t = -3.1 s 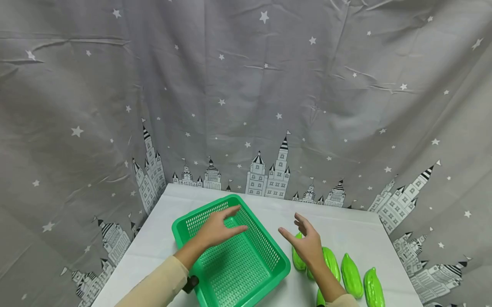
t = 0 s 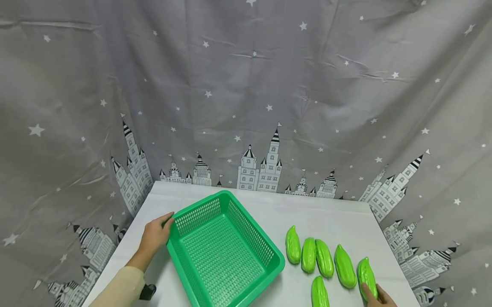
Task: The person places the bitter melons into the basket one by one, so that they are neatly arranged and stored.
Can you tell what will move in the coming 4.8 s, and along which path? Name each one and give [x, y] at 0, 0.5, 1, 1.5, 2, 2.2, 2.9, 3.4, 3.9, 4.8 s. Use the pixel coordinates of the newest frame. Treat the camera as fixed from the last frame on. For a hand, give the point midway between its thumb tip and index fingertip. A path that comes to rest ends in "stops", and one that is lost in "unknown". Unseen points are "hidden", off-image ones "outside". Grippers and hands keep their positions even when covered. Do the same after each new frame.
green bitter melon: hidden hidden [370, 271] [368, 253] [362, 237] [358, 231] [339, 214] [318, 198] [299, 191] [264, 183]

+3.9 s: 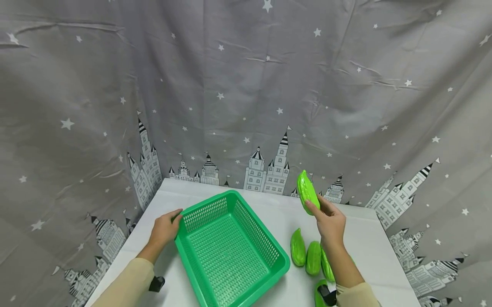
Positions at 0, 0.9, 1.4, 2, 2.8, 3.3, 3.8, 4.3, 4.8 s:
green bitter melon: [307, 193] [274, 183] [257, 186] [240, 189] [222, 202] [211, 215] [204, 221] [203, 229] [201, 237]
right hand: [302, 197] [269, 188] [252, 190] [235, 193] [218, 205] [206, 217] [200, 224] [198, 233] [196, 240]

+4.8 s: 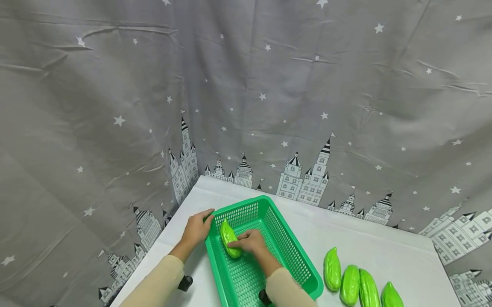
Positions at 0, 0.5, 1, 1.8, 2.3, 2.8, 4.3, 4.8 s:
right hand: [225, 242] [220, 250] [220, 247] [228, 213] [239, 205] [257, 201] [322, 216] [343, 231]

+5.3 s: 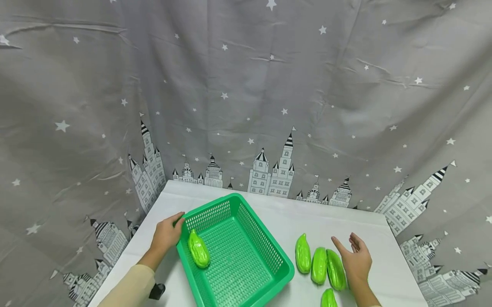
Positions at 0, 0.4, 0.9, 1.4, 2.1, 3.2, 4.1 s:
green bitter melon: [356, 278] [356, 278] [356, 278] [358, 279] [358, 279] hidden [362, 259]
right hand: [333, 235] [350, 254] [357, 276] [355, 281] [353, 281] unknown

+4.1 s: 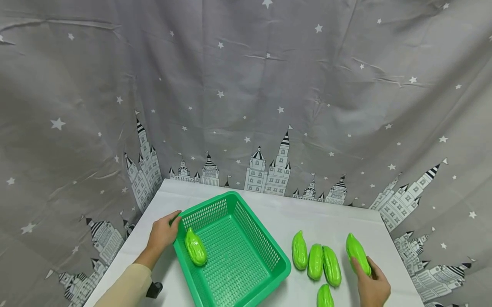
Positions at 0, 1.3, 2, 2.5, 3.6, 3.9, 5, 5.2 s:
green bitter melon: [357, 255] [327, 218] [297, 203] [273, 195] [234, 201] [228, 206] [214, 238] [213, 240]
right hand: [353, 255] [320, 219] [290, 203] [265, 198] [226, 203] [221, 209] [208, 240] [206, 242]

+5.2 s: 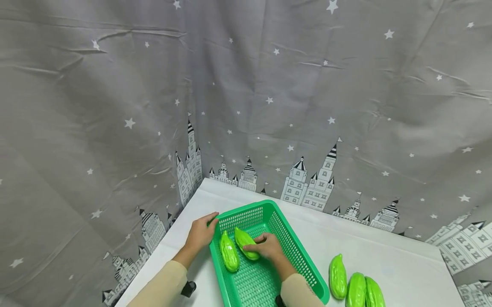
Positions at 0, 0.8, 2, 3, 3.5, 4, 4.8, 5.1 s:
right hand: [240, 245] [237, 248] [250, 217] [283, 204] [300, 205] [314, 210] [340, 227] [348, 234]

